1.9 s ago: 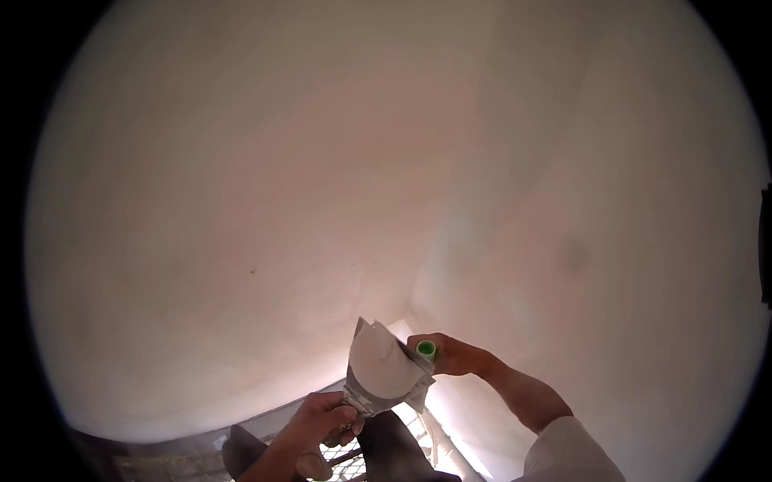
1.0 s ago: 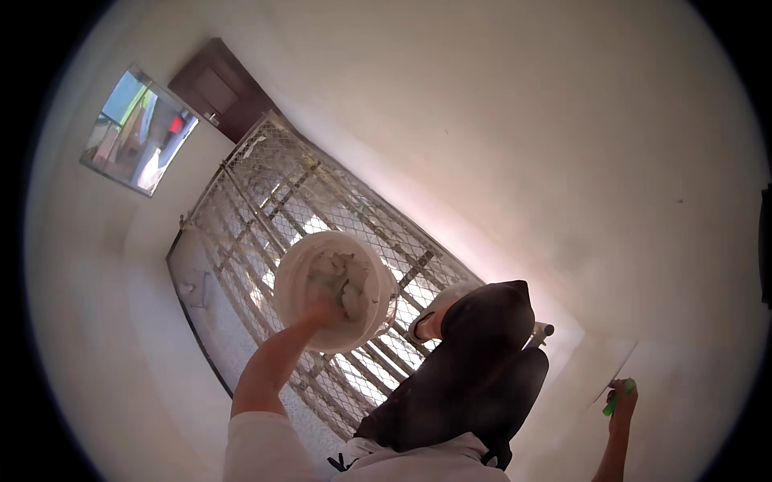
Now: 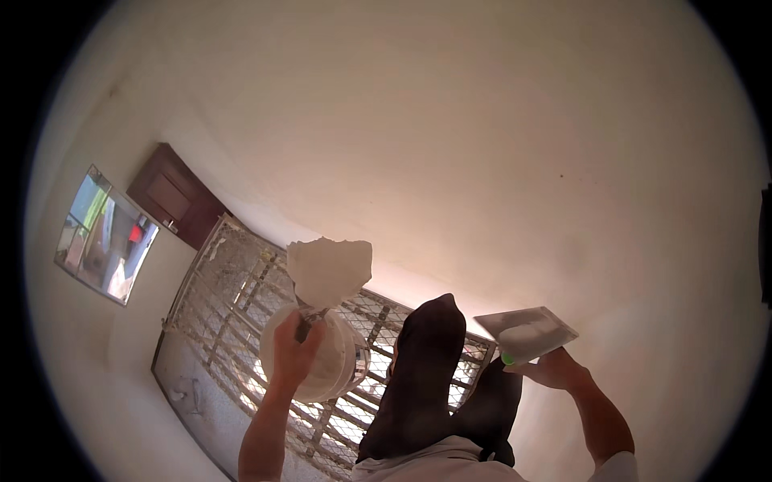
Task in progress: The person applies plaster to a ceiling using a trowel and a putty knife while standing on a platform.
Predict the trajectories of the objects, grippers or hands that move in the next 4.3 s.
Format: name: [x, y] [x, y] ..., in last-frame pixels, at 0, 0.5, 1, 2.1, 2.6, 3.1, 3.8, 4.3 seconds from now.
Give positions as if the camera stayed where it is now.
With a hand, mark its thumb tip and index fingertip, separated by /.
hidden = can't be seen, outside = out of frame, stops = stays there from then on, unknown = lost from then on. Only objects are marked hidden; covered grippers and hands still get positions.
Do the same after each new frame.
green-handled plastering trowel: [526, 334] [565, 351] [579, 309] [683, 33] [667, 84] [652, 88] [538, 271] [509, 271]
wide metal putty knife: [323, 282] [531, 320] [467, 179] [422, 201] [454, 220] [455, 199] [434, 211] [450, 226]
left hand: [320, 325]/[318, 321] [501, 296]/[533, 291] [451, 200]/[452, 201] [396, 216]/[402, 212] [437, 232]/[441, 229] [439, 210]/[443, 208] [422, 218]/[422, 220] [433, 232]/[431, 236]
right hand: [510, 361]/[511, 345] [551, 363]/[552, 340] [566, 306]/[575, 302] [642, 71]/[650, 82] [641, 54]/[654, 61] [644, 73]/[658, 73] [530, 270]/[531, 271] [511, 276]/[514, 276]

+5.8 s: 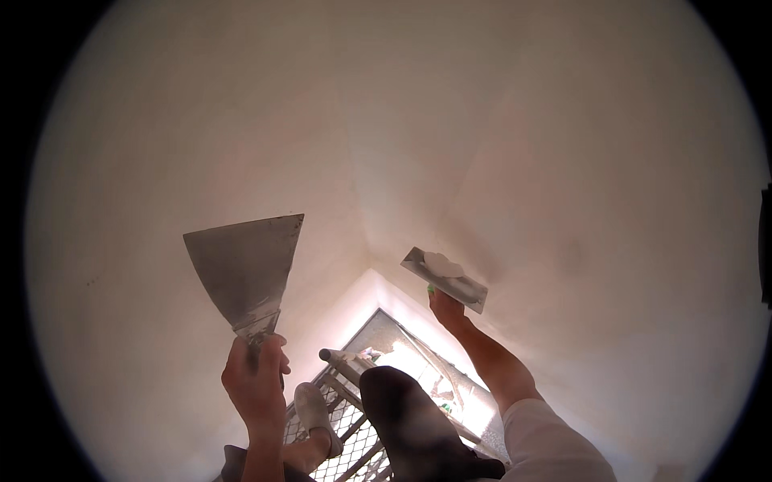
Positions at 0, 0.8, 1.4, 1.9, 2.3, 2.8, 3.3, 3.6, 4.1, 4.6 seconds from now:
green-handled plastering trowel: [445, 280] outside hidden hidden [460, 218] [481, 285] [484, 220] [571, 232] hidden [540, 211]
wide metal putty knife: [251, 280] [303, 243] [303, 241] [303, 240] [293, 249] [279, 258] [423, 298] [388, 273] [387, 265] [388, 263]
left hand: [272, 341]/[278, 350] [305, 289]/[307, 292] [306, 283]/[306, 291] [305, 288]/[308, 291] [299, 296]/[303, 300] [289, 305]/[292, 312] [388, 335]/[389, 350] [380, 324]/[383, 333] [392, 310]/[395, 322] [392, 311]/[396, 321]
right hand: [432, 287]/[437, 276] outside/[530, 9] unknown

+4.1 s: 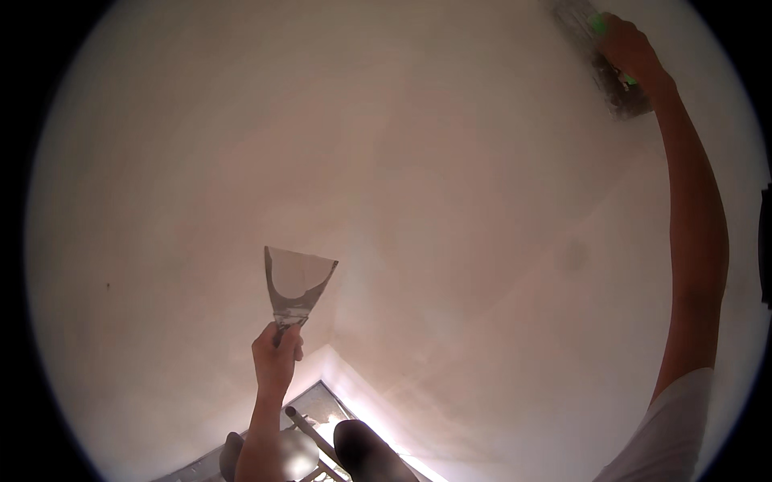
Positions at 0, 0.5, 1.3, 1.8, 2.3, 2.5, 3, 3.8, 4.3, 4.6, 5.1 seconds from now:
green-handled plastering trowel: [604, 58] [436, 266] [473, 281] [692, 113] [485, 285] [429, 338] [422, 298] [252, 157] [244, 203] [241, 233] [369, 288]
wide metal putty knife: [296, 287] [297, 284] [285, 283] [285, 284] [301, 278] [290, 285] [333, 315] [94, 426] hidden hidden outside
left hand: [294, 328]/[296, 340] [295, 326]/[298, 337] [286, 322]/[286, 334] [283, 323]/[283, 337] [295, 328]/[297, 343] [283, 330]/[285, 343] [319, 361]/[324, 373] unknown
right hand: [600, 36]/[604, 31] [422, 277]/[422, 273] [489, 292]/[504, 289] [706, 103]/[712, 114] [471, 297]/[472, 294] [416, 347]/[417, 343] [428, 299]/[419, 294] [273, 174]/[261, 173] [154, 190]/[162, 182] [244, 213]/[258, 216] [366, 277]/[370, 281]

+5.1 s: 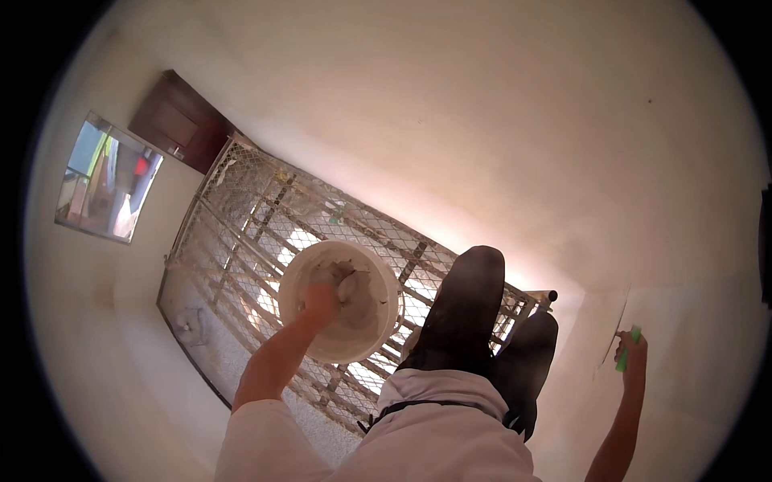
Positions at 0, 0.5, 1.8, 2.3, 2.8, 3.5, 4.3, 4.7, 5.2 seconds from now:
green-handled plastering trowel: [616, 337] [609, 340] [525, 339] [575, 356] [577, 351] hidden hidden [732, 259] [555, 305]
wide metal putty knife: [338, 283] [349, 287] [518, 309] [482, 27] outside outside outside outside [505, 106]
left hand: [340, 302]/[334, 297] [348, 296]/[352, 304] [488, 264]/[518, 265] [442, 13]/[458, 8] outside outside outside outside [474, 123]/[466, 133]
right hand: [624, 333]/[621, 336] [616, 338]/[613, 340] [517, 349]/[526, 326] [566, 348]/[581, 348] [561, 334]/[567, 335] unknown

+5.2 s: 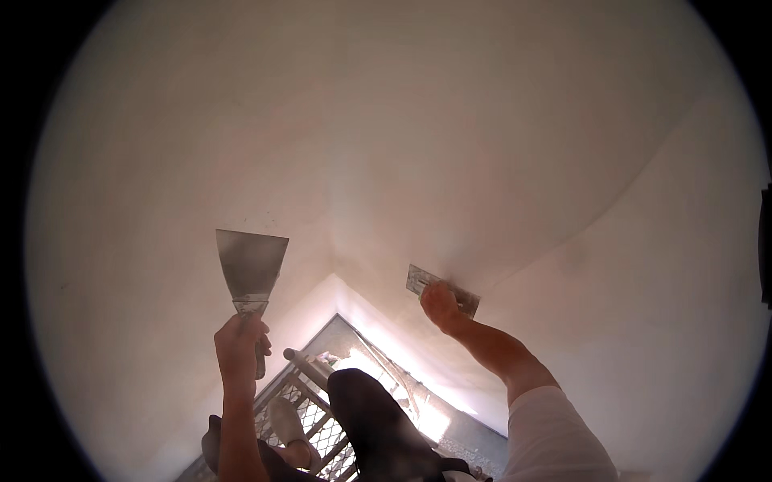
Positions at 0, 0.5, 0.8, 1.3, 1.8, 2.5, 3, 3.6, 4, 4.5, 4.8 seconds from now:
green-handled plastering trowel: [443, 292] [445, 306] [528, 274] [416, 358] [451, 332] [561, 244] [573, 158] [527, 95] [444, 188] [406, 289] [413, 309]
wide metal putty knife: [251, 272] [325, 300] [463, 343] [368, 324] [320, 283] [321, 267] [319, 272] [327, 260] [319, 259] [314, 265] [323, 265]
left hand: [256, 318]/[262, 331] [304, 353]/[307, 370] [423, 391]/[417, 400] [343, 347]/[352, 332] [291, 309]/[291, 296] [301, 305]/[299, 292] [310, 294]/[310, 287] [320, 283]/[319, 278] [315, 281]/[313, 275] [309, 286]/[307, 284] [314, 288]/[313, 294]
right hand: [431, 301]/[433, 298] [462, 310]/[457, 305] [523, 305]/[513, 284] [403, 386]/[398, 362] [434, 338]/[440, 327] [524, 270]/[524, 264] [582, 140]/[575, 131] [537, 95]/[554, 87] [452, 188]/[460, 185] [401, 293]/[403, 291] [405, 309]/[408, 307]

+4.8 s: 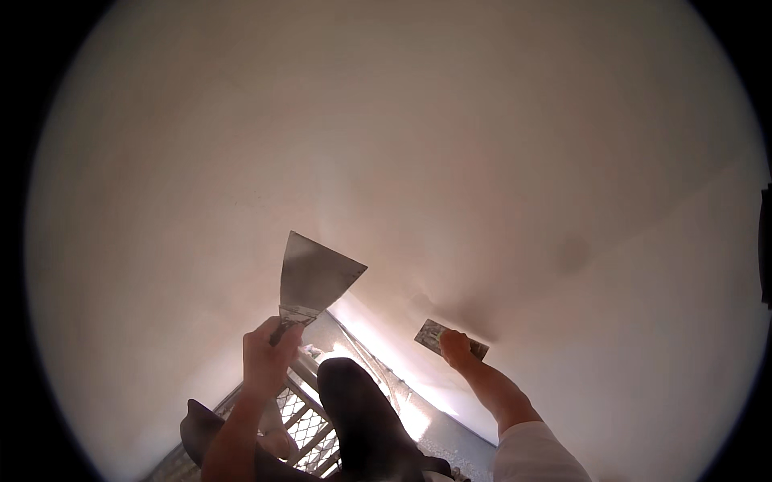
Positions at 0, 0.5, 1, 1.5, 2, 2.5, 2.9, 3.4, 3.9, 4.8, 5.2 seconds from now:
green-handled plastering trowel: [451, 342] [387, 352] hidden [574, 37] [465, 251] [569, 272] hidden [586, 157] [480, 317] [697, 96] hidden
wide metal putty knife: [311, 280] [338, 310] [336, 278] [322, 275] [348, 286] [352, 281] [341, 284] [339, 287] [332, 293] [295, 242] [302, 233]
left hand: [291, 334]/[290, 344] [314, 366]/[316, 376] [330, 338]/[332, 352] [330, 335]/[332, 353] [350, 352]/[350, 366] [351, 337]/[353, 350] [341, 340]/[342, 355] [341, 345]/[341, 360] [335, 357]/[335, 368] [277, 285]/[277, 290] [283, 279]/[280, 285]
right hand: [439, 342]/[443, 338] [402, 327]/[401, 316] unknown

